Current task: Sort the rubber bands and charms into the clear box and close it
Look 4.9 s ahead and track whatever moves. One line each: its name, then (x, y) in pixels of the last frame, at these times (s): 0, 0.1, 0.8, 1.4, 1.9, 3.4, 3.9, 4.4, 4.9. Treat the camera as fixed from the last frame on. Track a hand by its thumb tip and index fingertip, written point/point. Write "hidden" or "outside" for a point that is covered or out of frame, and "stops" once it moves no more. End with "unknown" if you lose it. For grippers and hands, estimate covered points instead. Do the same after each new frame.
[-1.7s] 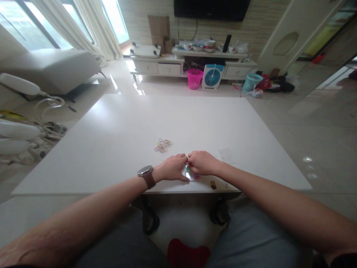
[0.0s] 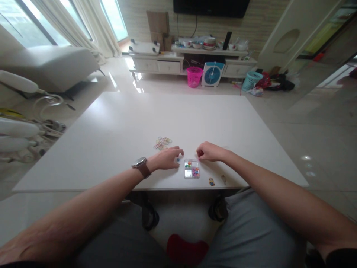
pink charm: (199, 157) (197, 155) (188, 161) (188, 162) (187, 164) hidden hidden hidden hidden
yellow charm: hidden hidden hidden hidden (197, 152) (189, 161) stops
left hand: (178, 164)/(183, 157) (179, 168)/(184, 158) (190, 178)/(189, 161) (188, 178)/(188, 160) (176, 167)/(183, 160) stops
right hand: (201, 159)/(200, 159) (199, 156)/(198, 157) (188, 162)/(188, 163) (190, 160)/(190, 162) (203, 153)/(198, 152) (191, 160)/(190, 161) (191, 163)/(191, 164) stops

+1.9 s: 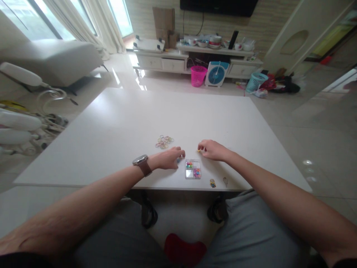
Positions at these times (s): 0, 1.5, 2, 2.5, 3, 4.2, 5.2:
yellow charm: (199, 152) (190, 161) (190, 161) (191, 162) (190, 163) (190, 164) hidden
blue charm: (178, 159) (178, 159) hidden hidden hidden (189, 158) hidden
left hand: (177, 167)/(185, 160) (176, 166)/(183, 162) (176, 164)/(182, 163) (177, 164)/(182, 164) (177, 164)/(182, 164) (190, 159)/(191, 161) (190, 177)/(189, 161)
right hand: (205, 153)/(200, 152) (193, 160)/(192, 161) (192, 163)/(192, 164) (192, 162)/(193, 164) (192, 163)/(192, 164) (198, 151)/(195, 152) (194, 164)/(194, 167)

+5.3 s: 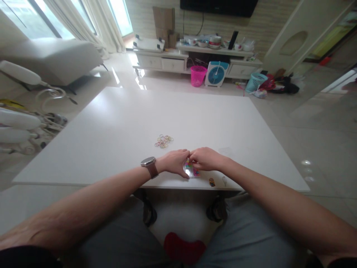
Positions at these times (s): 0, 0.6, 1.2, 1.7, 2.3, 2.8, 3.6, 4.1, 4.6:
clear compartment box: (191, 170) (186, 166) (181, 167) stops
left hand: (189, 178)/(189, 160) (181, 175)/(185, 157) (163, 145)/(164, 141) (163, 141)/(164, 142) (164, 139)/(165, 141) (164, 140)/(166, 141) (166, 140)/(166, 142) (165, 138)/(166, 141) (162, 140)/(165, 141)
right hand: (193, 164)/(194, 166) (198, 157)/(197, 159) (196, 165)/(191, 166) stops

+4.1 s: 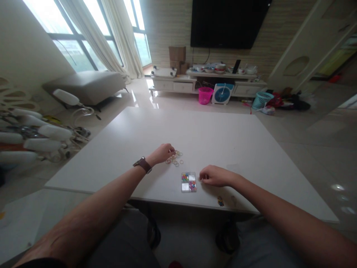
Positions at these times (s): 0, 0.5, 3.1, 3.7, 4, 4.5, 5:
small bunch of rubber bands: (172, 154) (172, 153) (163, 163) (175, 165) (178, 166) (183, 172) (178, 174)
pink rubber band: hidden hidden hidden (198, 162) (193, 165) (192, 169) (194, 173)
left hand: (175, 152)/(175, 155) (172, 153)/(174, 154) (163, 165)/(158, 166) (183, 163)/(168, 167) (189, 166)/(172, 166) (192, 171)/(192, 171) (180, 174)/(178, 174)

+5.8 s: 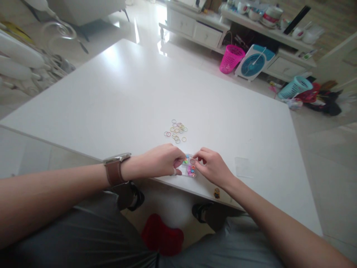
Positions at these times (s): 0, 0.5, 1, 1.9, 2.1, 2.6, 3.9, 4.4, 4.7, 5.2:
small bunch of rubber bands: (175, 171) (182, 170) (186, 168) (182, 161) (182, 160) (182, 160) (182, 162) (183, 162) (182, 162) (181, 157)
left hand: (180, 172)/(172, 168) (184, 166)/(183, 163) (182, 165)/(185, 163) (186, 158)/(185, 159) (185, 157)/(183, 158) (180, 159)/(182, 164) (191, 162)/(194, 161) (190, 162)/(189, 163) (193, 163)/(190, 164) (193, 160)/(188, 157)
right hand: (195, 161)/(193, 163) (186, 172)/(186, 175) (186, 172)/(187, 177) (195, 161)/(199, 166) (197, 159)/(199, 163) (204, 154)/(206, 158) (198, 160)/(199, 164) (191, 164)/(193, 166) (191, 163)/(193, 167) (198, 158)/(198, 161)

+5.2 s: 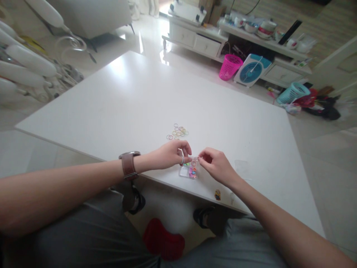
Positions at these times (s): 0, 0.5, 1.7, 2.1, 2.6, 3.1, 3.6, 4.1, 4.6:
small bunch of rubber bands: (183, 159) (181, 163) (191, 161) (191, 162) (190, 160) (185, 159) (186, 161) (190, 157) (191, 160)
left hand: (194, 161)/(189, 158) (192, 167)/(184, 161) (186, 162)/(195, 158) (189, 163)/(195, 160) (194, 160)/(193, 159) (192, 163)/(183, 157) (188, 159)/(184, 156) (184, 158)/(189, 156) (187, 163)/(191, 161)
right hand: (199, 159)/(199, 162) (195, 163)/(197, 164) (193, 167)/(193, 169) (195, 169)/(195, 171) (203, 159)/(203, 161) (197, 163)/(198, 165) (191, 166)/(193, 169) (191, 164)/(190, 167) (193, 169)/(192, 171)

